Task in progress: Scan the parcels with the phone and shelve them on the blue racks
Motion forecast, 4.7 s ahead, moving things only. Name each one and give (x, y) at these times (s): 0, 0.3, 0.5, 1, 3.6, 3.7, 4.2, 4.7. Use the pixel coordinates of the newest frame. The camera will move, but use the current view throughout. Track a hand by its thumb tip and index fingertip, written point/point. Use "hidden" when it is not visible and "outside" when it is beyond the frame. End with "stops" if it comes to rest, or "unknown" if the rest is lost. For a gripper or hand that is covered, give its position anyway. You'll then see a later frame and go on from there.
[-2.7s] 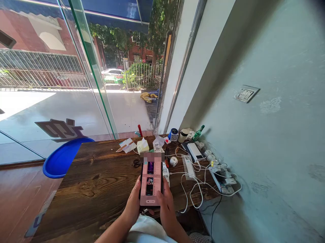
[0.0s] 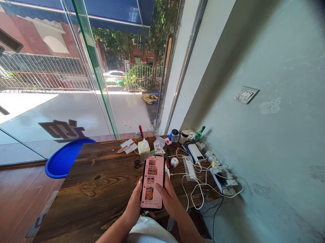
black smartphone: (153, 183) (153, 182) (153, 182) (152, 181) (164, 180) (164, 180) (163, 184) (161, 181)
left hand: (144, 179)/(147, 173) (145, 179)/(148, 174) (144, 179)/(147, 173) (144, 178)/(147, 173) (152, 178)/(152, 174) (152, 178)/(151, 174) (156, 180)/(152, 177) (151, 179)/(152, 174)
right hand: (158, 182)/(157, 168) (153, 187)/(156, 168) (150, 194)/(157, 166) (152, 187)/(154, 170) (180, 173)/(175, 157) (181, 174)/(176, 157) (175, 177)/(165, 158) (161, 192)/(164, 164)

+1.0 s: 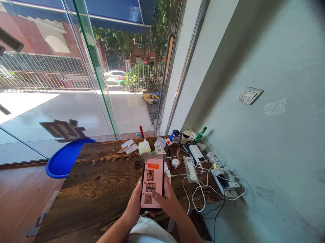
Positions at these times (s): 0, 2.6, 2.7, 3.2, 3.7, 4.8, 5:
black smartphone: (153, 183) (165, 182) (165, 182) (164, 186) (162, 183) (158, 182) (157, 182)
left hand: (144, 180)/(148, 174) (153, 180)/(152, 176) (153, 180)/(152, 175) (157, 182)/(153, 178) (152, 181)/(153, 175) unknown
right hand: (153, 190)/(155, 172) (182, 175)/(177, 158) (182, 177)/(177, 159) (176, 179)/(166, 160) (162, 195)/(165, 165) (161, 185)/(161, 176) (164, 185)/(161, 177)

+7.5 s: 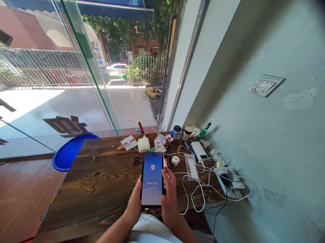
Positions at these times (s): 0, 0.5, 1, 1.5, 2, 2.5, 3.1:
right hand: (164, 196)/(162, 172) (169, 196)/(160, 173) (168, 200)/(160, 177) (171, 200)/(158, 179) (168, 182)/(161, 164) (167, 171)/(161, 163) (169, 176)/(169, 161)

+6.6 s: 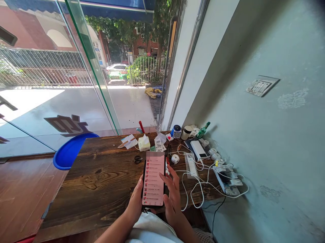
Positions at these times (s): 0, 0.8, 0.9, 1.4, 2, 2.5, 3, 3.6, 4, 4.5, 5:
right hand: (166, 195)/(160, 176) (164, 183)/(164, 162) (165, 182)/(167, 161) (160, 178)/(155, 167) (152, 199)/(158, 169) (152, 196)/(155, 170) (155, 185)/(154, 170) (160, 172)/(156, 169) (159, 178)/(160, 169) (155, 185)/(158, 172) (170, 184)/(170, 163)

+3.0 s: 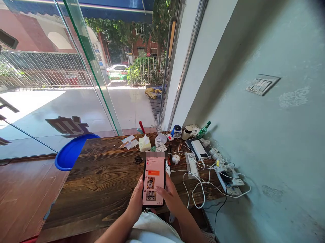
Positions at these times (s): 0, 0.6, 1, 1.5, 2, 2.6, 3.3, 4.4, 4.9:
right hand: (156, 185)/(154, 171) (161, 172)/(156, 170) (159, 178)/(160, 169) (156, 186)/(158, 172) (170, 184)/(170, 163) (167, 181)/(158, 158) (162, 179)/(157, 158) (154, 185)/(158, 160) (148, 204)/(161, 166)

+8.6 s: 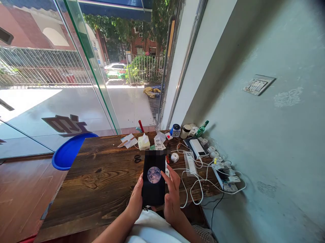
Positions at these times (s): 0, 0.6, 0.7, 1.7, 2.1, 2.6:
right hand: (168, 195)/(161, 173) (168, 196)/(162, 174) (168, 196)/(163, 174) (171, 196)/(156, 187) (170, 196)/(157, 184) (168, 195)/(159, 176)

